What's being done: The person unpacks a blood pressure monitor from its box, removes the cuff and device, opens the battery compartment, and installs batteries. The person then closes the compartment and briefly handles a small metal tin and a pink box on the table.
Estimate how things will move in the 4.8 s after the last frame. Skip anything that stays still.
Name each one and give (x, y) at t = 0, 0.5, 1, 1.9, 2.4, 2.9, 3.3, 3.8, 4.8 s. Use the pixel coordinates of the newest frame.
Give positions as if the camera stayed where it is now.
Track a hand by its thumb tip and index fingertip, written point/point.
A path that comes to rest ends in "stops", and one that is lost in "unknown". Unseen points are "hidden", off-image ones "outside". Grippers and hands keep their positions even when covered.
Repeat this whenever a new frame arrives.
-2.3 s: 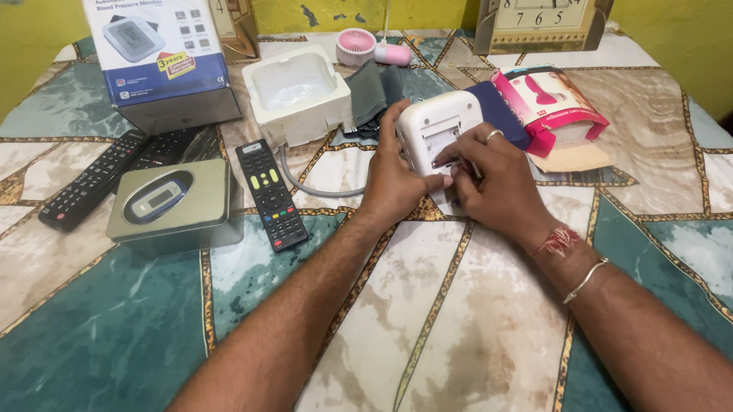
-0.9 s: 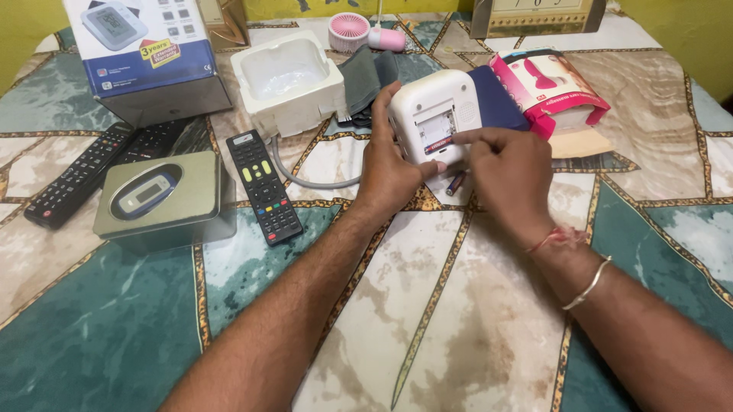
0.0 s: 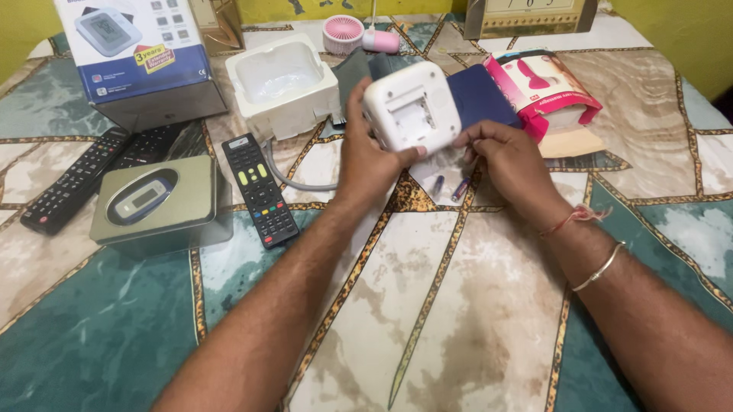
white blood pressure monitor: (412, 111) (410, 128) stops
blue AAA battery: hidden (492, 166) (520, 156) (508, 170) (516, 159) (507, 164) (517, 155) (503, 167) (530, 160)
red and blue AAA battery: (438, 187) (438, 187) (438, 187) (441, 189) (447, 178) (454, 166) (461, 155) (472, 170) (501, 172)
red and blue AAA battery: (462, 189) (462, 189) (462, 189) (462, 189) (463, 186) (473, 187) (468, 159) hidden hidden
left hand: (421, 154)/(367, 79) (414, 168)/(364, 87) (418, 163)/(375, 89) (441, 180)/(434, 178) (464, 173)/(457, 165) (471, 198)/(455, 195) (468, 168)/(459, 157) (471, 184)/(465, 167) (502, 179)/(498, 173)
right hand: (475, 143)/(459, 147) (481, 176)/(477, 162) (496, 164)/(503, 144) (490, 179)/(503, 176) (495, 168)/(497, 157) (486, 176)/(486, 167) (490, 169)/(488, 155) (480, 178)/(473, 165) (512, 167)/(506, 160)

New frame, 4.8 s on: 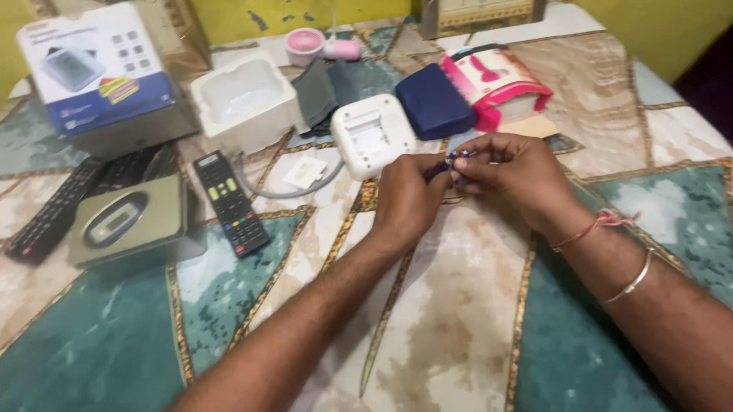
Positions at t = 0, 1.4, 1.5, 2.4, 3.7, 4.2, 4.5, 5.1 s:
white blood pressure monitor: (373, 135) (373, 135) (373, 135) (373, 135) (138, 93) (143, 94) (162, 93) (234, 109)
blue AAA battery: (462, 154) outside outside outside hidden hidden hidden hidden
red and blue AAA battery: (442, 167) outside outside outside hidden hidden hidden hidden
left hand: (452, 173)/(450, 168) outside outside (511, 137)/(509, 116) (93, 122)/(44, 79) (86, 130)/(19, 51) (113, 119)/(39, 43) (182, 126)/(137, 63)
right hand: (463, 161)/(457, 155) outside outside (542, 199)/(567, 159) (124, 109)/(153, 66) (127, 114)/(141, 48) (141, 127)/(148, 50) (228, 130)/(227, 64)

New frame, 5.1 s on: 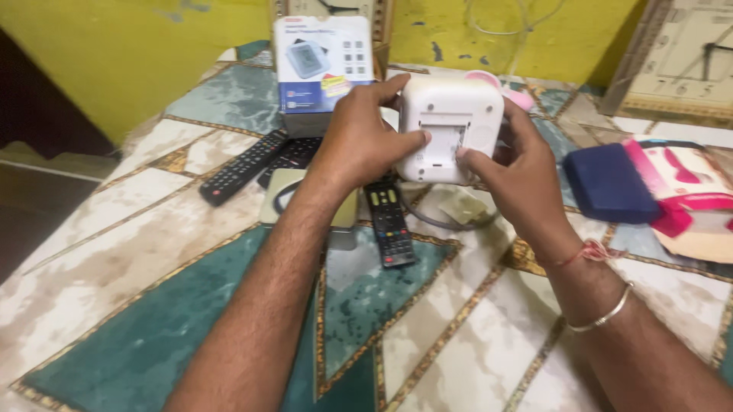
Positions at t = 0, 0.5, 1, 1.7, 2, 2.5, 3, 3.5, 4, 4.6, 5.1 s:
white blood pressure monitor: (449, 130) (692, 202) outside outside outside outside outside outside outside (716, 284) (627, 256)
left hand: (423, 136)/(405, 73) (668, 197)/(666, 129) outside outside outside outside outside outside outside (709, 253)/(686, 230) (616, 228)/(595, 217)
right hand: (459, 153)/(482, 96) (710, 230)/outside outside outside outside outside outside outside outside outside (665, 257)/(681, 231)

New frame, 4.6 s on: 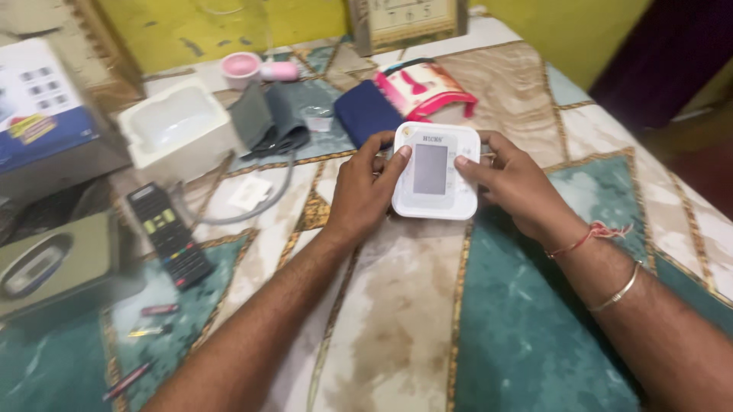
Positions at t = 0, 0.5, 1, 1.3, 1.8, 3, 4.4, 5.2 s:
white blood pressure monitor: (435, 171) (378, 178) (369, 183) (369, 183) (369, 183) (369, 183) (366, 179) (310, 148)
red and blue AAA battery: (159, 309) (159, 309) (159, 309) (159, 309) (152, 315) hidden (274, 258) (274, 258)
left hand: (406, 152)/(397, 139) (348, 160)/(341, 156) (281, 164)/(275, 158) (129, 226)/(126, 227) (83, 279)/(84, 285) (184, 257)/(185, 250) (295, 202)/(294, 197) (250, 150)/(258, 142)
right hand: (456, 162)/(457, 144) (390, 167)/(398, 140) (338, 184)/(349, 159) (187, 278)/(186, 252) (125, 340)/(128, 325) (174, 352)/(169, 336) (326, 225)/(366, 160) (340, 148)/(312, 157)

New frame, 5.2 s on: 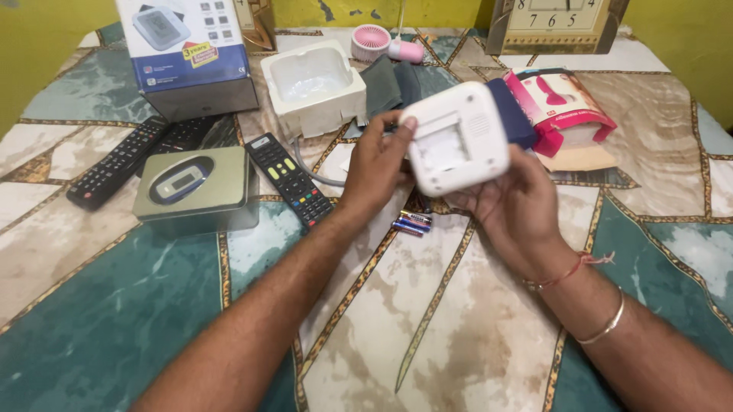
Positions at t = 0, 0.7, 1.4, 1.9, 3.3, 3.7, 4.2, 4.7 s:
white blood pressure monitor: (455, 138) (429, 143) (431, 143) (432, 144) (432, 144) (433, 143) (433, 147) (429, 149)
blue AAA battery: (265, 338) (265, 338) (419, 194) (442, 156) (413, 146) (417, 144) (422, 143) (426, 142)
left hand: (411, 125)/(409, 120) (405, 156)/(385, 105) (412, 159)/(387, 105) (412, 160)/(388, 103) (413, 173)/(390, 107) (413, 171)/(392, 106) (417, 166)/(393, 113) (415, 152)/(385, 118)
right hand: (508, 144)/(470, 147) (454, 154)/(465, 138) (424, 201)/(431, 195) (447, 168)/(452, 147) (424, 153)/(425, 154) (412, 149)/(409, 133) (426, 145)/(420, 136) (437, 152)/(466, 118)

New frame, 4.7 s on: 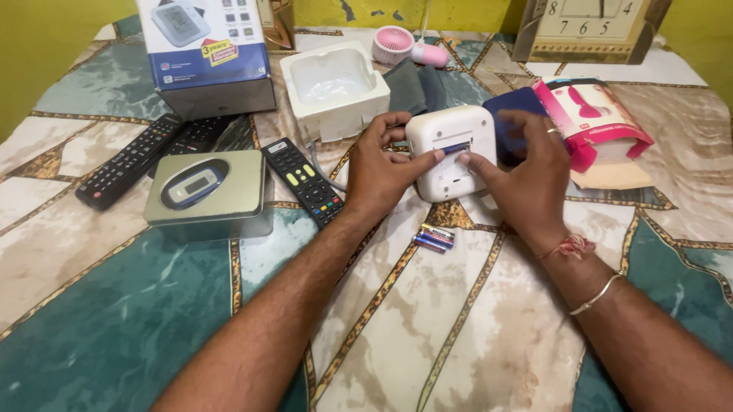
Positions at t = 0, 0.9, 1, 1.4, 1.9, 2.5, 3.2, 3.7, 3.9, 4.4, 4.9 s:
gold and white AAA battery: (438, 232) (438, 232) (438, 232) (438, 232) (449, 202) (464, 166) (451, 153) stops
red and blue AAA battery: (433, 240) (433, 240) (433, 240) (433, 240) (433, 240) (433, 240) (433, 240) (433, 240) (433, 240) (422, 245) (431, 219)
left hand: (439, 157)/(407, 119) (430, 166)/(405, 107) (430, 177)/(406, 106) (431, 177)/(407, 109) (430, 177)/(407, 106) (433, 178)/(408, 106) (434, 181)/(414, 105) (433, 182)/(419, 105) (435, 181)/(417, 107) (434, 177)/(412, 105) (435, 176)/(413, 103)
right hand: (463, 158)/(498, 123) (478, 146)/(484, 132) (479, 145)/(485, 132) (455, 220)/(450, 207) (435, 229)/(431, 216) (471, 166)/(471, 152) (460, 161)/(470, 152) (457, 160)/(493, 128) (451, 159)/(499, 123) (428, 256)/(421, 234) (430, 225)/(427, 213)

